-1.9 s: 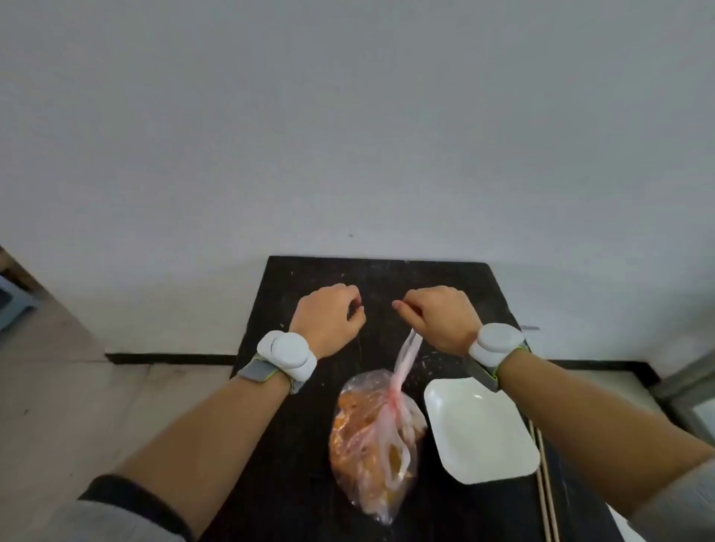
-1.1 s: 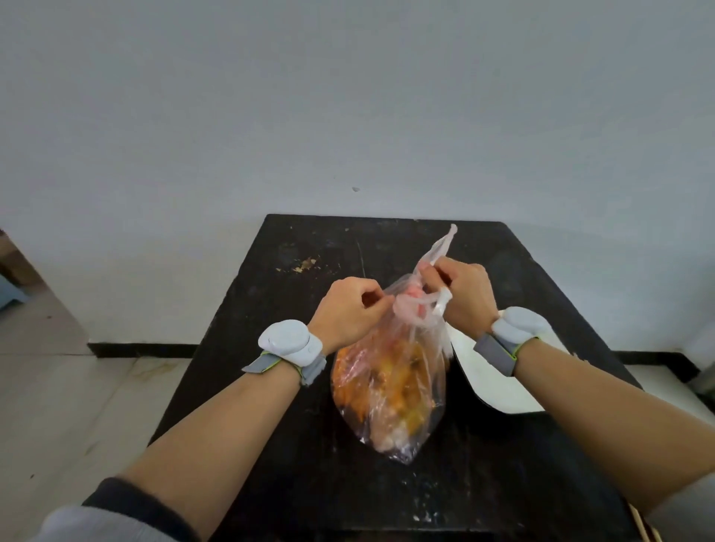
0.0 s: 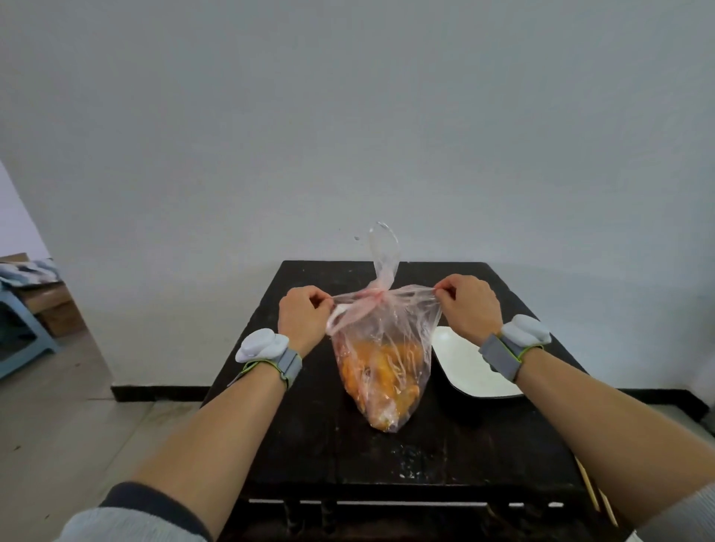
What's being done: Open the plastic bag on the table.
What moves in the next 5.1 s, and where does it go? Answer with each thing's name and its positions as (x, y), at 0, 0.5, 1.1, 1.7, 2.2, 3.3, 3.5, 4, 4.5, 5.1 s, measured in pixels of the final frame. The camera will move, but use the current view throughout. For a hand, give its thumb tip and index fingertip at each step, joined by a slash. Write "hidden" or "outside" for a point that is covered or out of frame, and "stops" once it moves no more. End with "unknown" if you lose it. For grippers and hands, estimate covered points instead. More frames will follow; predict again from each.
translucent pink plastic bag of food: (383, 358) (384, 362) (388, 341) (388, 355) (388, 359) (375, 371) (375, 373) (376, 377) (388, 383) (380, 378)
left hand: (330, 301)/(332, 303) (345, 291)/(350, 284) (354, 267)/(357, 268) (346, 282)/(347, 276) (392, 288)/(380, 299) (339, 281)/(337, 266) (351, 302)/(359, 292) (360, 303)/(353, 301) (373, 361)/(383, 346) (313, 324)/(310, 321)
right hand: (442, 288)/(434, 289) (415, 291)/(414, 280) (421, 268)/(420, 274) (436, 284)/(425, 266) (404, 285)/(399, 284) (474, 287)/(460, 281) (477, 284)/(462, 281) (430, 321)/(440, 333) (408, 280)/(413, 299) (463, 311)/(476, 312)

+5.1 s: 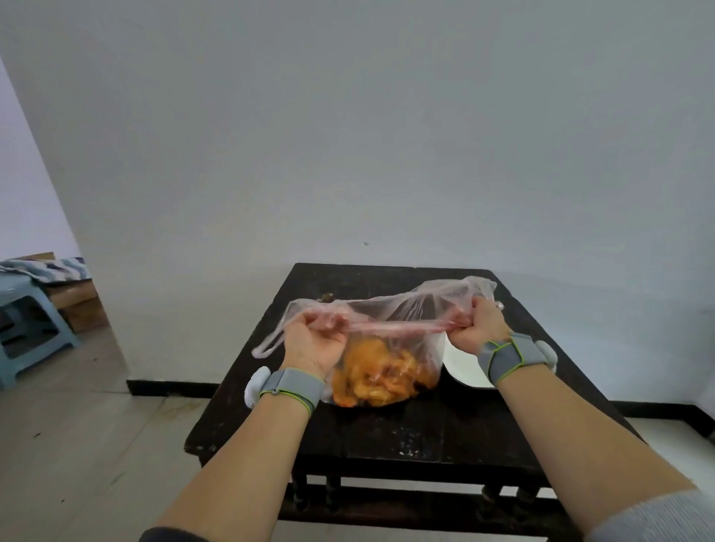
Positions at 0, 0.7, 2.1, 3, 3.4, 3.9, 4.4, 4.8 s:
translucent pink plastic bag of food: (382, 352) (384, 364) (380, 361) (373, 358) (368, 360) (370, 363) (372, 365) (371, 369)
left hand: (324, 311)/(322, 308) (314, 330)/(334, 353) (339, 348)/(345, 351) (311, 336)/(326, 327) (321, 321)/(335, 317) (316, 330)/(320, 324) (303, 325)/(303, 330) (341, 351)/(313, 365)
right hand: (461, 306)/(473, 306) (437, 318)/(460, 355) (430, 320)/(410, 320) (437, 328)/(436, 326) (396, 324)/(394, 318) (407, 321)/(397, 327) (419, 302)/(427, 312) (401, 343)/(436, 349)

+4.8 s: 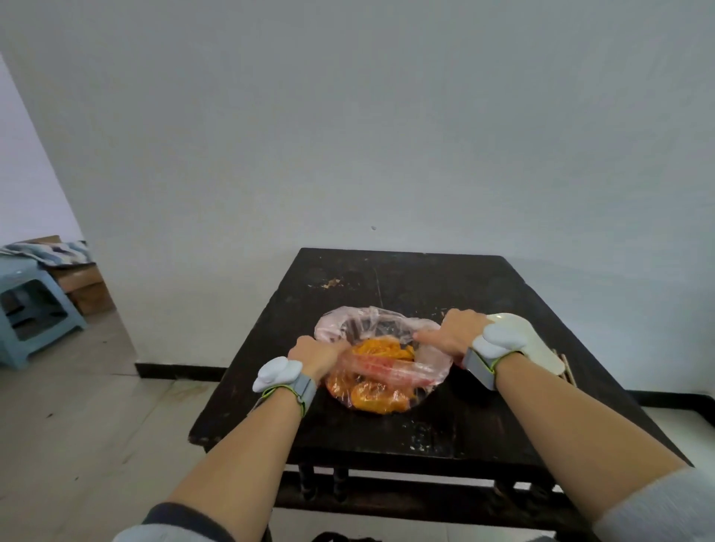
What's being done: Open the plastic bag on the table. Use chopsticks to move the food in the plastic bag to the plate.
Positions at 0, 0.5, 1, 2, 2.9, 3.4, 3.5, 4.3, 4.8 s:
translucent pink plastic bag of food: (381, 360) (383, 347) (380, 343) (383, 362) (384, 358) (380, 337) (381, 340) stops
pair of wooden chopsticks: (567, 374) (567, 374) (567, 374) (567, 374) (567, 374) (567, 374) (567, 374) (579, 420) (582, 427)
left hand: (349, 341)/(320, 354) (328, 364)/(333, 353) (340, 368)/(346, 352) (352, 364)/(340, 328) (361, 414)/(360, 408) (368, 389)/(365, 385) (369, 394)/(364, 390) (471, 424)/(464, 397) (485, 420)/(480, 387)
right hand: (412, 334)/(449, 341) (450, 348)/(437, 341) (424, 364)/(426, 362) (417, 397)/(427, 362) (427, 389)/(421, 389) (433, 356)/(428, 357) (437, 360)/(433, 361) (573, 379)/(578, 369) (567, 406)/(589, 405)

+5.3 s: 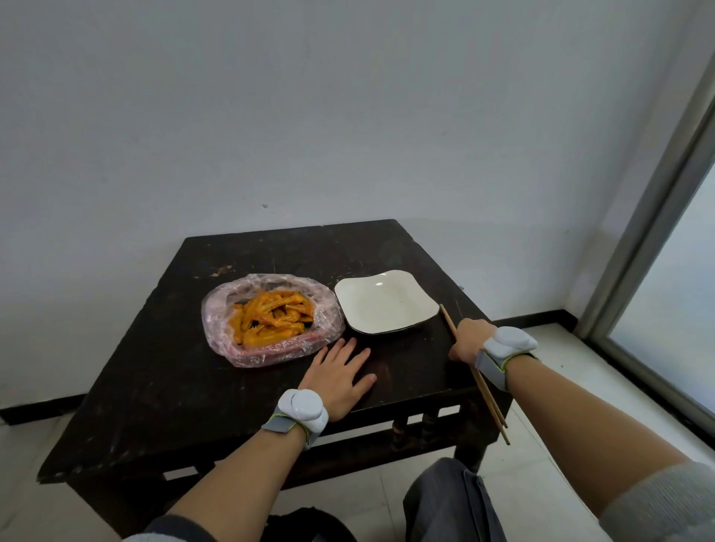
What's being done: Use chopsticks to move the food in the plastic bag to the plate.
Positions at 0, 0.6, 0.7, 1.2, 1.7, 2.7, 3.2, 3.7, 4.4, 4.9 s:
pair of wooden chopsticks: (474, 370) (439, 338) (421, 332) (372, 286) (321, 290) (356, 267) (430, 266) (441, 287) (437, 286) (422, 275)
long curved orange food strip: hidden hidden hidden hidden (267, 312) (282, 283) (354, 286) (368, 305) (365, 310) (363, 311)
left hand: (372, 373)/(367, 344) (333, 387)/(329, 360) (322, 385)/(318, 362) (283, 382)/(280, 364) (281, 381)/(280, 371) (285, 379)/(283, 368) (324, 368)/(322, 356) (329, 364)/(326, 355) (329, 365)/(327, 356) (326, 378)/(325, 361)
right hand: (453, 352)/(464, 346) (434, 327)/(435, 329) (427, 324)/(431, 326) (367, 272)/(355, 283) (316, 276)/(318, 283) (350, 260)/(352, 262) (417, 258)/(420, 259) (432, 279)/(434, 281) (427, 279)/(427, 277) (425, 260)/(412, 271)

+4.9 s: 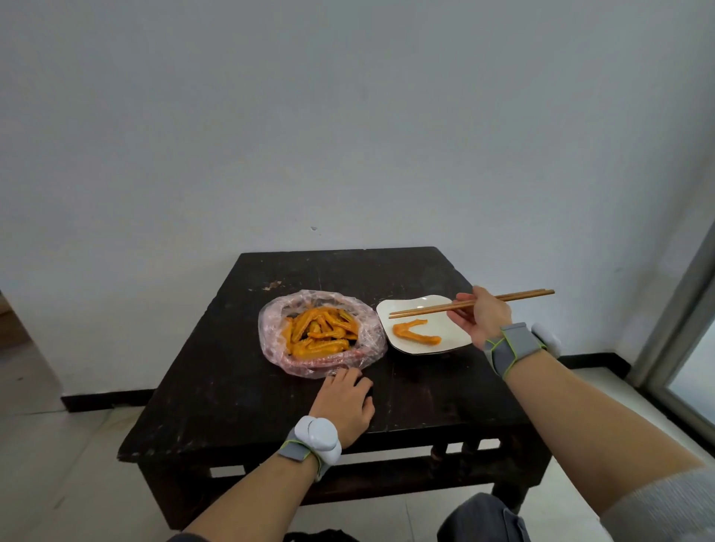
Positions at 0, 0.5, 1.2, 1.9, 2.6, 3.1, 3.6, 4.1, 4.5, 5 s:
pair of wooden chopsticks: (471, 303) (421, 305) (397, 305) (420, 302) (486, 294) (499, 308) (479, 319) (484, 296) (447, 293) (386, 305)
bent orange food strip: hidden hidden (345, 323) (346, 316) (403, 300) (427, 314) (426, 321) stops
left hand: (371, 394)/(371, 378) (343, 396)/(340, 385) (341, 397)/(337, 387) (343, 396)/(339, 384) (366, 383)/(362, 369) (370, 380)/(364, 373) (370, 379)/(366, 371) (365, 381)/(361, 371) (338, 375)/(334, 368) (324, 391)/(320, 380)
right hand: (474, 288)/(460, 298) (411, 293)/(410, 301) (386, 294)/(383, 301) (416, 295)/(416, 297) (481, 286)/(484, 289) (493, 298)/(490, 299) (476, 310)/(472, 309) (475, 285)/(472, 287) (438, 283)/(436, 289) (376, 293)/(375, 297)

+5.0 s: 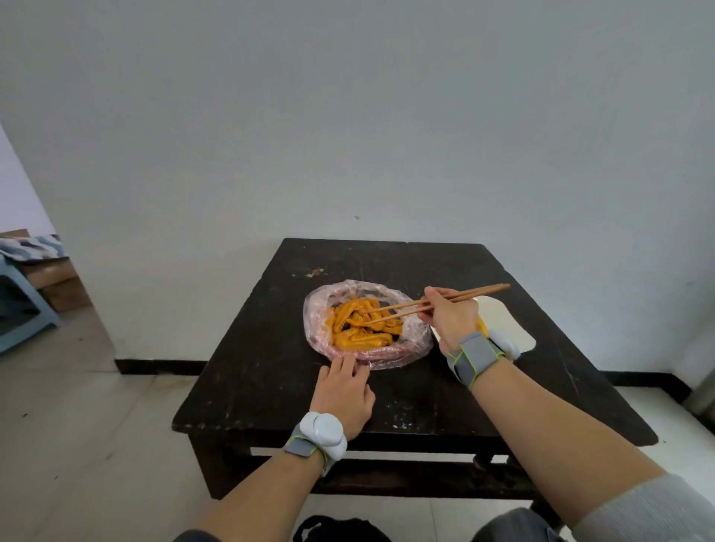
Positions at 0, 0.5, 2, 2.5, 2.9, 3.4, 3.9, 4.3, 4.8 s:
pair of wooden chopsticks: (438, 303) (407, 307) (574, 300) (566, 315) (555, 313) (473, 303) (432, 316) (417, 318) (438, 309)
curled orange food strip: hidden (355, 324) (486, 311) (484, 318) (482, 321) (482, 321) (482, 321) (482, 321) hidden
left hand: (368, 385)/(363, 373) (368, 385)/(362, 376) (422, 384)/(416, 373) (421, 380)/(415, 371) (420, 381)/(416, 370) (382, 384)/(380, 370) (367, 390)/(364, 380) stops
right hand: (428, 289)/(427, 294) (404, 294)/(399, 297) (573, 293)/(574, 292) (562, 306)/(560, 305) (546, 305)/(545, 302) (469, 288)/(467, 296) (429, 302)/(427, 307) (414, 304)/(413, 312) (439, 300)/(436, 302)

